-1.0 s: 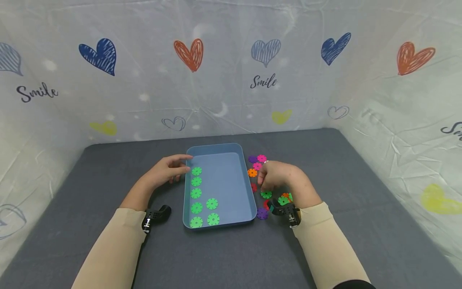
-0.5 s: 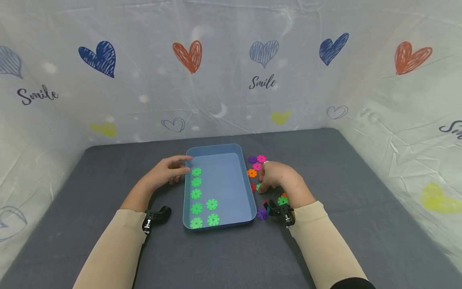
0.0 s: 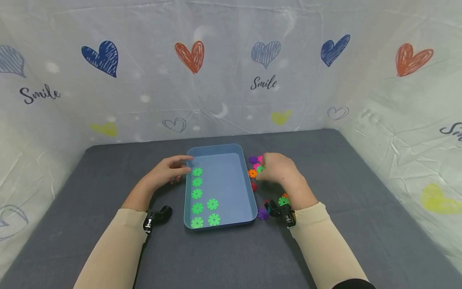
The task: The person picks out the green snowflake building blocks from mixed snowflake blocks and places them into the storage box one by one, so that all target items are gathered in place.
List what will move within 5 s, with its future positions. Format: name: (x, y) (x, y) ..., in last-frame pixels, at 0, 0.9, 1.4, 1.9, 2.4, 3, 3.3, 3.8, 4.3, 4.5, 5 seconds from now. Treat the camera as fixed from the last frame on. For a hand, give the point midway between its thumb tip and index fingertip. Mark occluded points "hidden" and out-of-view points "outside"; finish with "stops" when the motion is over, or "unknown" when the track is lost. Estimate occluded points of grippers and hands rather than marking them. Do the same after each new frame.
green snowflake block: (261, 169) (215, 179) (212, 190) stops
green snowflake block: (284, 201) (284, 201) (284, 201) (284, 201) (284, 201) (283, 201) (268, 181) (222, 171) (211, 177) (210, 181) (210, 182)
right hand: (261, 174) (212, 178) (209, 191) (214, 181) (265, 187) (279, 202) (265, 185) (218, 173) (208, 176) (208, 180) (213, 178)

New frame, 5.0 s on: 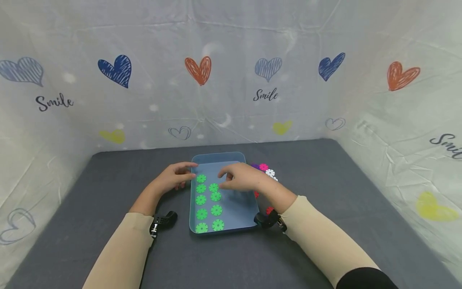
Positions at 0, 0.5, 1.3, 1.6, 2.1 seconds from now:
green snowflake block: (297, 205) (297, 205) (297, 200) (285, 179) hidden
right hand: (218, 183) (263, 193) (295, 203) (284, 182) unknown

